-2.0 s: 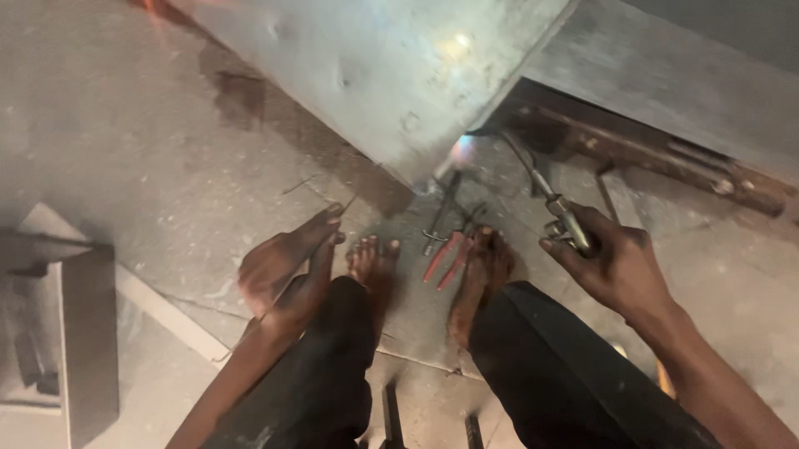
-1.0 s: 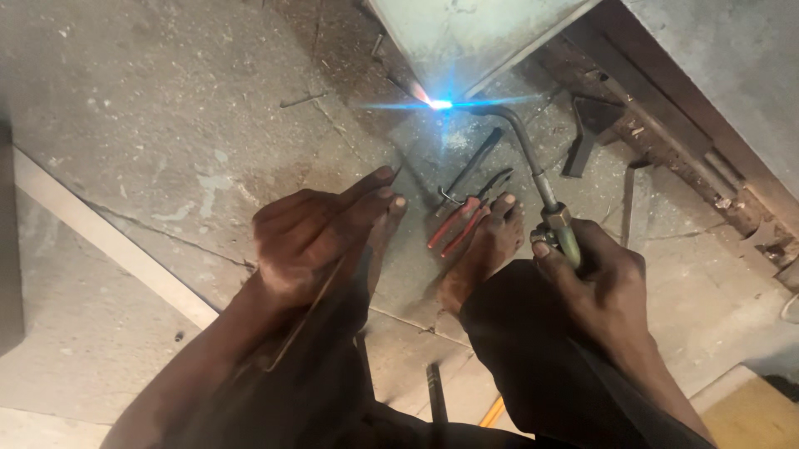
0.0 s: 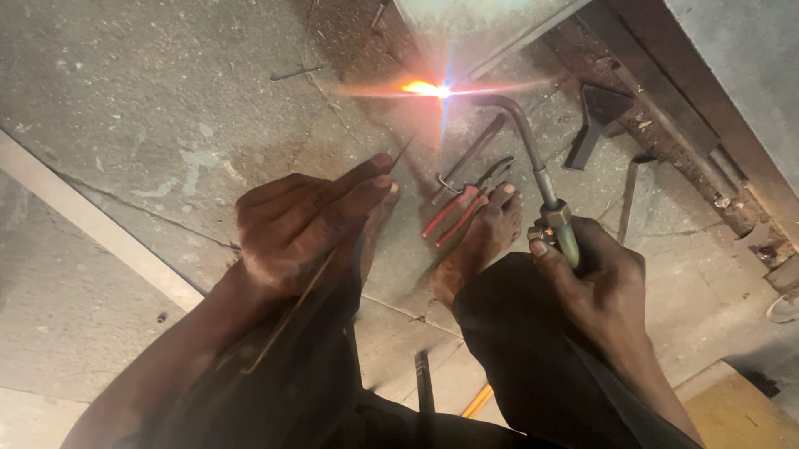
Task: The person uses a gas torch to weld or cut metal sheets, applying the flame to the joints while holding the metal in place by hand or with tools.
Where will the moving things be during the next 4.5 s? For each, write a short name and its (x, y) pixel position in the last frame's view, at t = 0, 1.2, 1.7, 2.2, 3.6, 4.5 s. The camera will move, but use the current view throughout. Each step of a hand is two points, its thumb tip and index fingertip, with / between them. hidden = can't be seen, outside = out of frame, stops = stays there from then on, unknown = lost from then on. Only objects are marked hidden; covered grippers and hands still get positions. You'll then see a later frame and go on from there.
brass gas welding torch: (556, 215) (557, 212) (555, 212) (553, 209) (560, 207) (584, 209)
thin filler rod: (333, 254) (332, 251) (333, 250) (332, 248) (318, 234) (312, 228)
left hand: (368, 193)/(381, 180) (365, 189)/(376, 174) (381, 191)/(381, 174) (370, 195)/(376, 187) (363, 179)/(364, 163) (349, 179)/(347, 162)
right hand: (540, 246)/(552, 222) (540, 243)/(548, 221) (538, 245)/(546, 225) (539, 242)/(546, 218) (541, 242)/(551, 214) (555, 238)/(571, 212)

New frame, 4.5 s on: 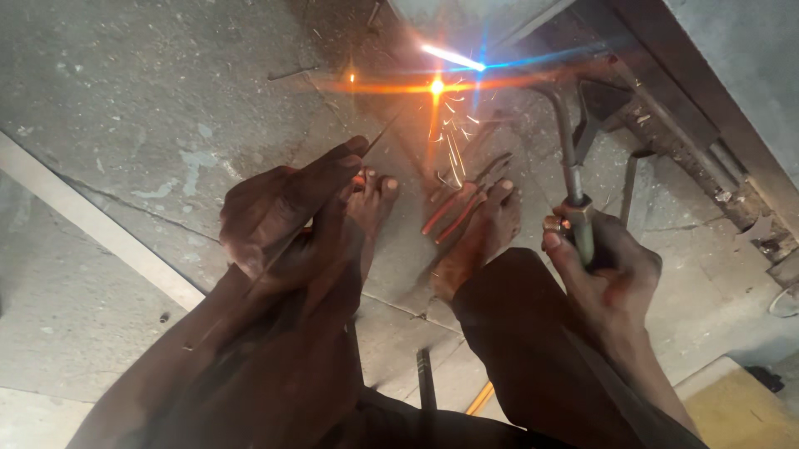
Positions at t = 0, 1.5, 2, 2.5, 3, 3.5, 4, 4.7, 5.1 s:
brass gas welding torch: (577, 207) (539, 213) (540, 214) (552, 212) (550, 210) (566, 210) (553, 209) stops
left hand: (341, 178)/(337, 160) (360, 183)/(278, 188) (362, 186)/(219, 234) (356, 178)/(340, 171) (337, 174)/(338, 169) (351, 184)/(356, 170) stops
right hand: (549, 236)/(564, 210) (522, 230)/(539, 208) (522, 232)/(538, 209) (536, 236)/(549, 213) (534, 235)/(544, 218) (545, 229)/(553, 216) (533, 232)/(543, 216) (531, 232)/(542, 220) (533, 226)/(539, 223)

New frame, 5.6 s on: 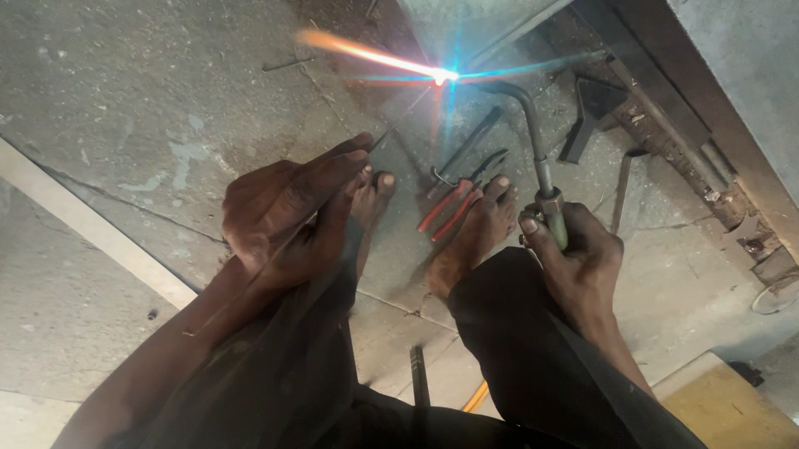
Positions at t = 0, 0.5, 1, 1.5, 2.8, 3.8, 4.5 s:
left hand: (349, 172)/(337, 157) (353, 174)/(358, 149) (352, 176)/(317, 184) (348, 173)/(358, 160) (342, 165)/(353, 158) (349, 165)/(355, 154) (324, 120)/(332, 126)
right hand: (530, 225)/(539, 214) (527, 226)/(534, 207) (525, 224)/(533, 207) (524, 223)/(532, 204) (520, 220)/(528, 217) (520, 219)/(526, 205) (524, 213)/(527, 200)

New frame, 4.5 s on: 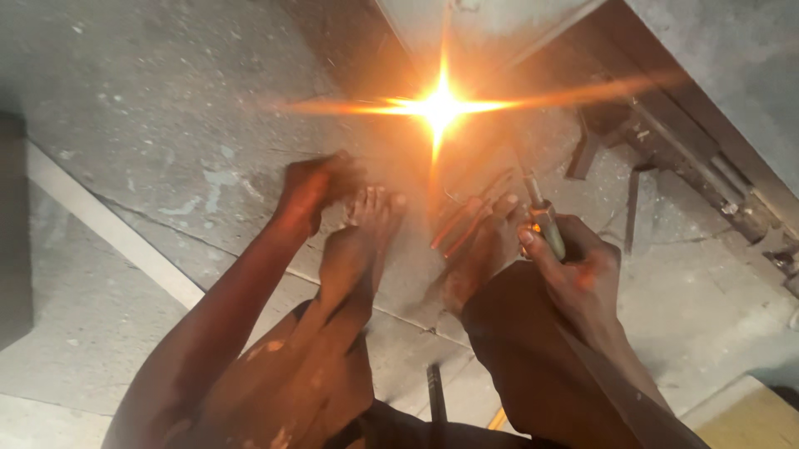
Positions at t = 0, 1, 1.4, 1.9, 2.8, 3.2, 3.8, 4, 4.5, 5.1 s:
brass gas welding torch: (542, 215) (761, 193) hidden outside hidden hidden hidden hidden hidden outside
left hand: (342, 155)/(349, 160) outside/(8, 156) outside (434, 28)/outside unknown
right hand: (528, 236)/(531, 223) (733, 205)/(713, 196) unknown

